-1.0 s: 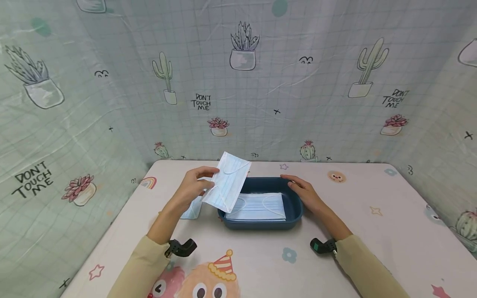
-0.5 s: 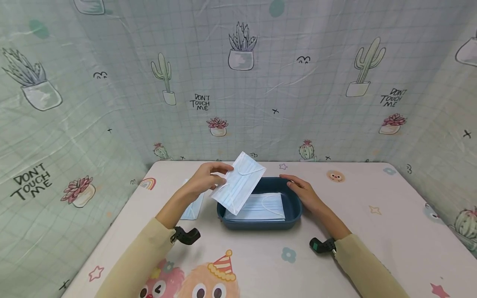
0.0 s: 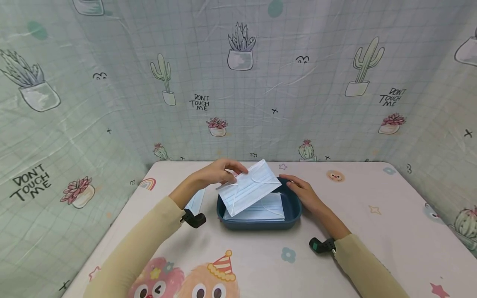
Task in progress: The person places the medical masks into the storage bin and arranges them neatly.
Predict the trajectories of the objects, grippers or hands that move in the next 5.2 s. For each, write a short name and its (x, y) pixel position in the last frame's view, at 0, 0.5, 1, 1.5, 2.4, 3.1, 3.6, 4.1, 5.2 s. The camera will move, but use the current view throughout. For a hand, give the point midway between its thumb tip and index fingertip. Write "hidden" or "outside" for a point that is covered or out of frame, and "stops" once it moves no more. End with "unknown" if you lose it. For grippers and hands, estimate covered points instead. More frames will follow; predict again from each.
light blue medical mask: (249, 188) (255, 195) (255, 202) (254, 204) stops
light blue medical mask: (194, 202) (194, 202) (194, 202) (194, 202) (194, 202) (194, 202) (194, 202) (194, 202) (184, 198)
left hand: (240, 178) (250, 183) (253, 191) (251, 193) (250, 193) (235, 175) (189, 171) (176, 185) (174, 198)

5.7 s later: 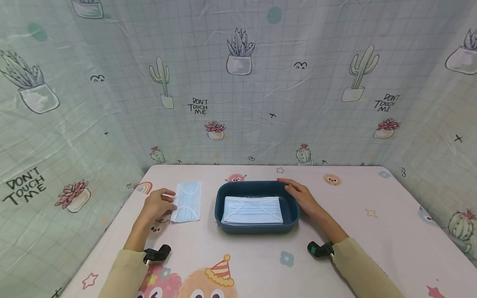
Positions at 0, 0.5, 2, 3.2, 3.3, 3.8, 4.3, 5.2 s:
light blue medical mask: (186, 201) (187, 201) (185, 190) (206, 187) (208, 188) (216, 191) (224, 190) (252, 193)
left hand: (173, 202) (174, 197) (175, 189) (193, 185) (195, 185) (201, 188) (211, 185) (239, 184)

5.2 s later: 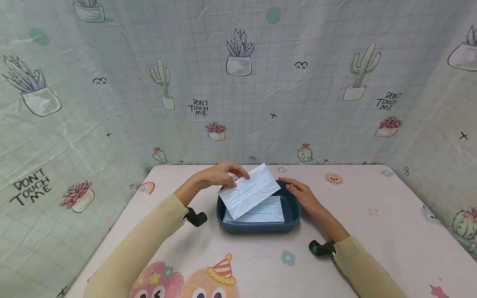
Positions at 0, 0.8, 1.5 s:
light blue medical mask: (250, 191) (254, 206) (254, 208)
left hand: (240, 183) (248, 195) (249, 195)

